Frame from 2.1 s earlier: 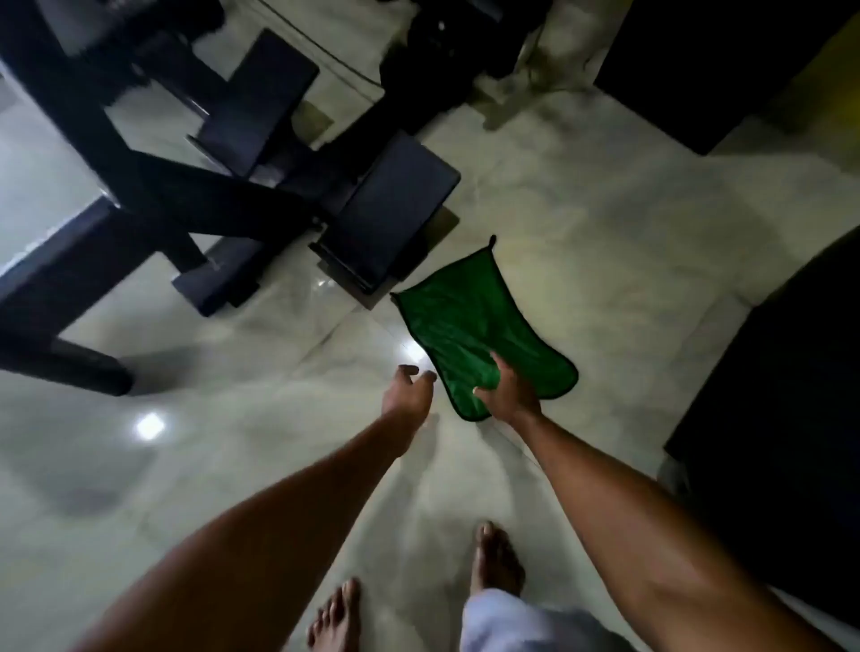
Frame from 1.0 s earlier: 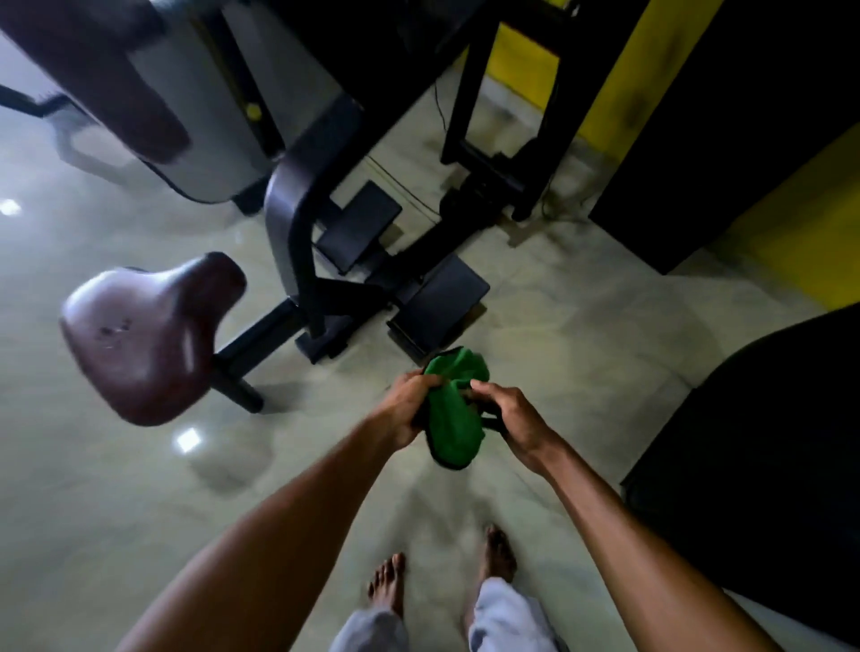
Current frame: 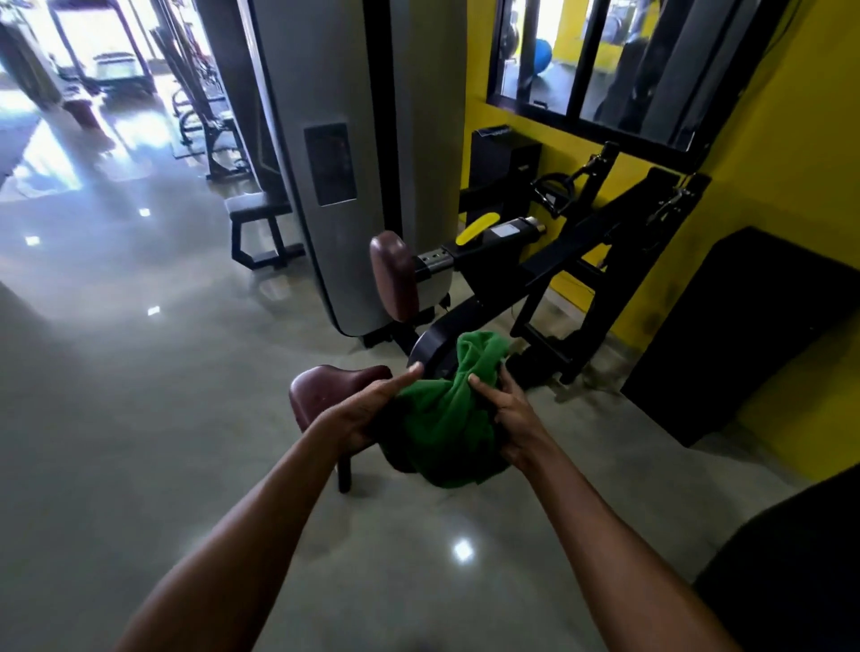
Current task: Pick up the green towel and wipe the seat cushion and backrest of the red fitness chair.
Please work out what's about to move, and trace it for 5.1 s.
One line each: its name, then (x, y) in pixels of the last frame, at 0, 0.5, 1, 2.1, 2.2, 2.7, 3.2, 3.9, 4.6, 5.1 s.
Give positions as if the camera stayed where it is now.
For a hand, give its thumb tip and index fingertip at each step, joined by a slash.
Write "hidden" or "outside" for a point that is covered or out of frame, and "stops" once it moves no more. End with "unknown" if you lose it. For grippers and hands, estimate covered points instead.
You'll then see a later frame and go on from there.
green towel with black trim: (450, 419) (353, 404) (237, 356) (236, 291) (244, 289) (250, 322) (311, 395) (323, 412) (320, 387) (318, 388)
left hand: (424, 373)/(437, 398) (295, 361)/(299, 351) (144, 308)/(149, 303) (233, 273)/(239, 256) (230, 271)/(246, 269) (248, 314)/(269, 300) (285, 345)/(288, 347) (314, 370)/(320, 385) stops
right hand: (467, 382)/(468, 359) (413, 365)/(418, 344) (295, 322)/(315, 303) (246, 239)/(242, 250) (270, 257)/(279, 259) (249, 312)/(278, 314) (301, 396)/(322, 400) (310, 409)/(328, 406) (309, 380)/(328, 374) (306, 398)/(319, 378)

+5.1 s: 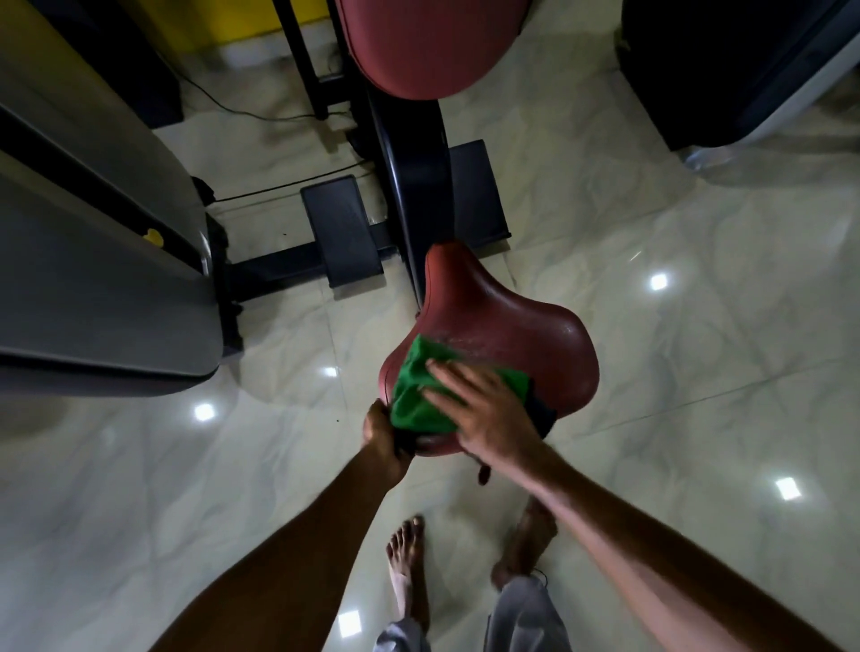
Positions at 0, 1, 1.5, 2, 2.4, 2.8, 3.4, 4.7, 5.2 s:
green towel with black trim: (450, 390) (444, 316) (491, 289) (507, 332) (542, 328) (578, 362) (564, 396) (423, 327) (431, 255)
left hand: (385, 402)/(414, 395) (365, 386)/(373, 397) (367, 384)/(376, 394) (365, 384)/(367, 399) (370, 380)/(375, 391) (368, 380)/(376, 389) (375, 396)/(401, 389) (378, 403)/(405, 410) (368, 386)/(391, 406)
right hand: (460, 418)/(429, 383) (437, 345)/(410, 306) (464, 291)/(485, 255) (493, 373)/(499, 319) (527, 346)/(543, 309) (557, 359)/(586, 361) (533, 407)/(584, 398) (416, 349)/(404, 310) (420, 247)/(441, 231)

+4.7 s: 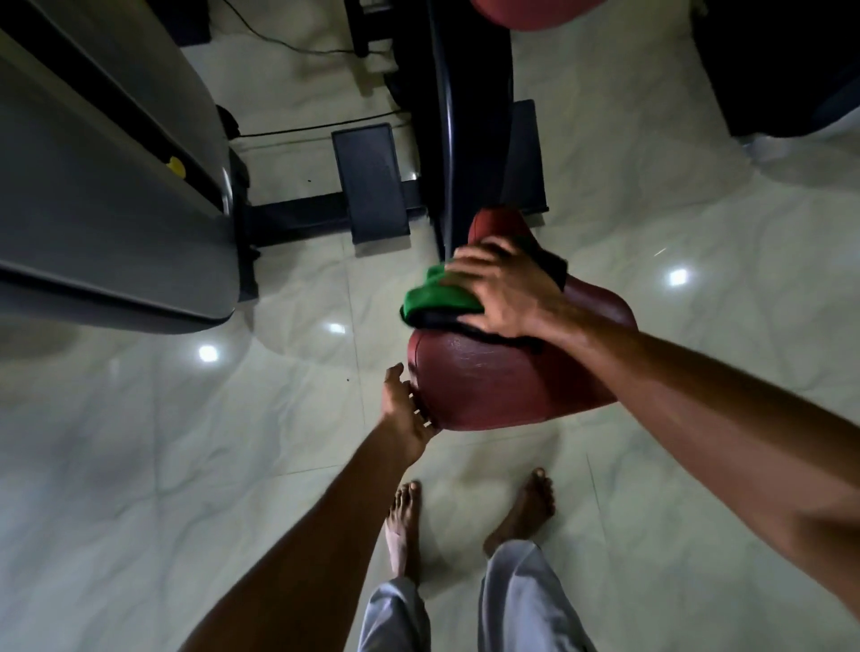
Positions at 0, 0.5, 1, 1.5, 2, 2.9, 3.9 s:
green towel with black trim: (464, 296) (482, 218) (543, 255) (598, 305) (451, 347) (525, 376) (446, 434)
left hand: (406, 370)/(433, 380) (399, 351)/(417, 374) (396, 350)/(403, 382) (401, 351)/(407, 377) (415, 364)/(432, 365) (400, 381)/(430, 394) (382, 383)/(393, 400)
right hand: (454, 318)/(445, 275) (473, 208)/(496, 193) (536, 252)/(566, 260) (570, 323)/(608, 308) (422, 383)/(442, 329) (459, 400)/(529, 380) (422, 415)/(425, 431)

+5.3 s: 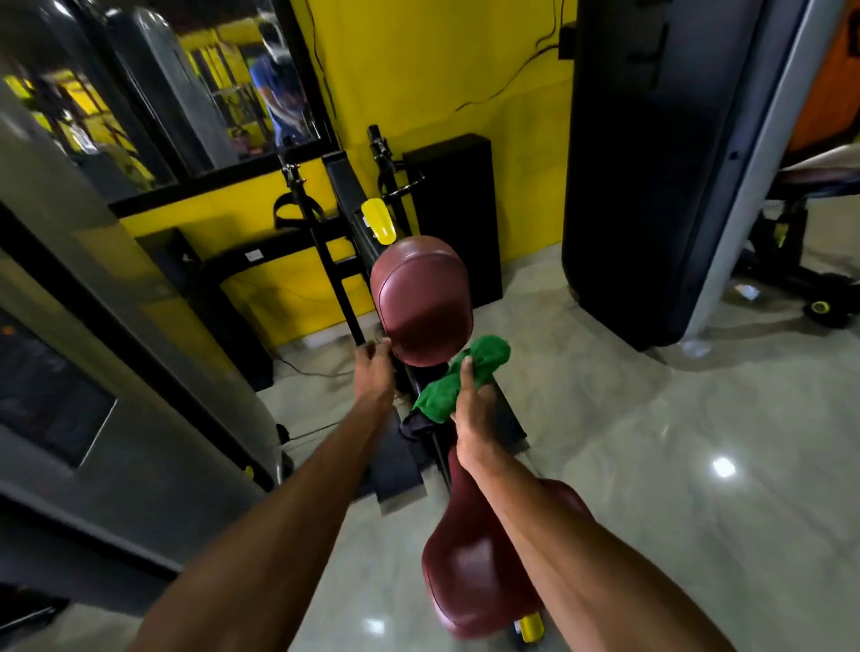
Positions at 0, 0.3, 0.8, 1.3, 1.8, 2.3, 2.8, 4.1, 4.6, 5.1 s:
green towel with black trim: (457, 382) (450, 368) (449, 330) (432, 296) (407, 290) (415, 284) (404, 281) (421, 342) (403, 281) (417, 264)
left hand: (386, 337)/(383, 344) (376, 311)/(401, 306) (383, 330)/(413, 327) (382, 323)/(414, 314) (386, 321)/(404, 304) (382, 328)/(404, 310) (373, 330)/(389, 306) (379, 347)/(406, 337) (385, 343)/(401, 343) (394, 344)/(405, 334)
right hand: (468, 351)/(460, 363) (432, 373)/(449, 354) (437, 360)/(442, 333) (402, 320)/(403, 286) (373, 323)/(368, 291) (375, 320)/(372, 282) (346, 314)/(365, 289) (427, 372)/(398, 365) (337, 296)/(367, 272) (357, 262)/(388, 238)

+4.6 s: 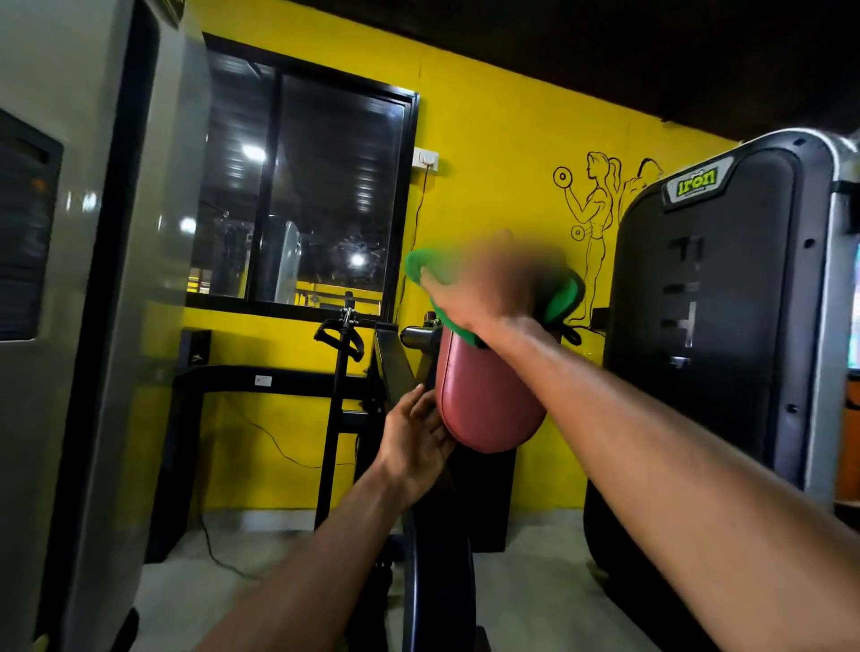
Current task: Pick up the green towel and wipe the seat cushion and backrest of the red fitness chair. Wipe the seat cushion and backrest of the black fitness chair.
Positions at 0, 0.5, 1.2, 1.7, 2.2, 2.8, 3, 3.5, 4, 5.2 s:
green towel with black trim: (494, 292) (514, 285) (530, 380) (494, 462) (532, 361) (859, 172) outside outside outside outside
left hand: (429, 390)/(451, 396) (438, 401)/(457, 390) (440, 392)/(464, 396) (437, 390)/(463, 401) (520, 324)/(515, 367) (835, 112)/(833, 133) outside outside outside outside
right hand: (417, 276)/(454, 279) (458, 247)/(488, 256) (492, 394)/(530, 374) (547, 429)/(504, 456) (575, 320)/(512, 364) outside outside outside outside outside

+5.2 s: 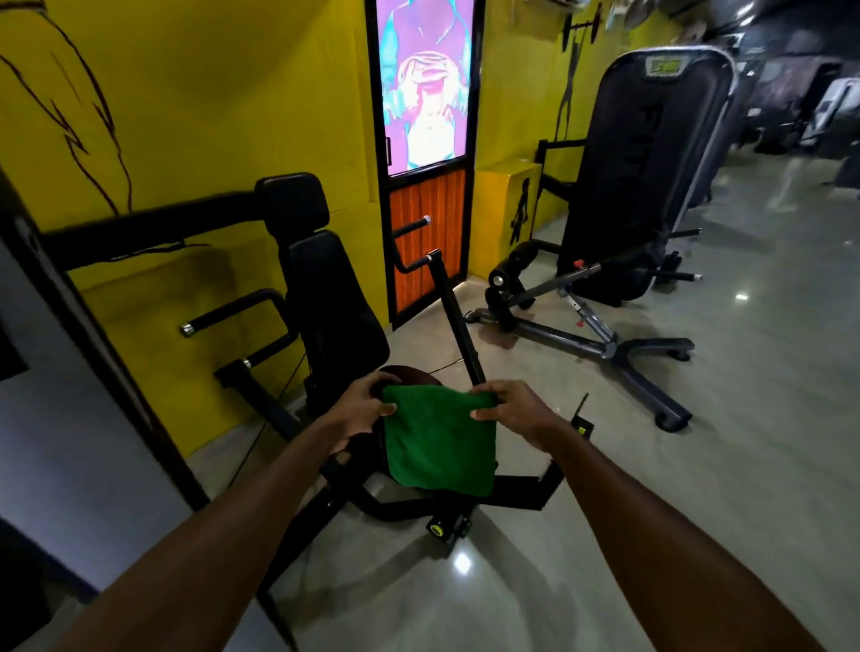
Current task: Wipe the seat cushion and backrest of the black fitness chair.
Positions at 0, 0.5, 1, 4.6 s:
green towel with black trim: (439, 437) (428, 374) (441, 373) (402, 386)
left hand: (395, 407)/(404, 384) (410, 342)/(408, 354) (417, 368)/(420, 368) (393, 427)/(398, 439)
right hand: (474, 418)/(469, 395) (451, 340)/(462, 351) (439, 359)/(438, 368) (394, 390)/(389, 385)

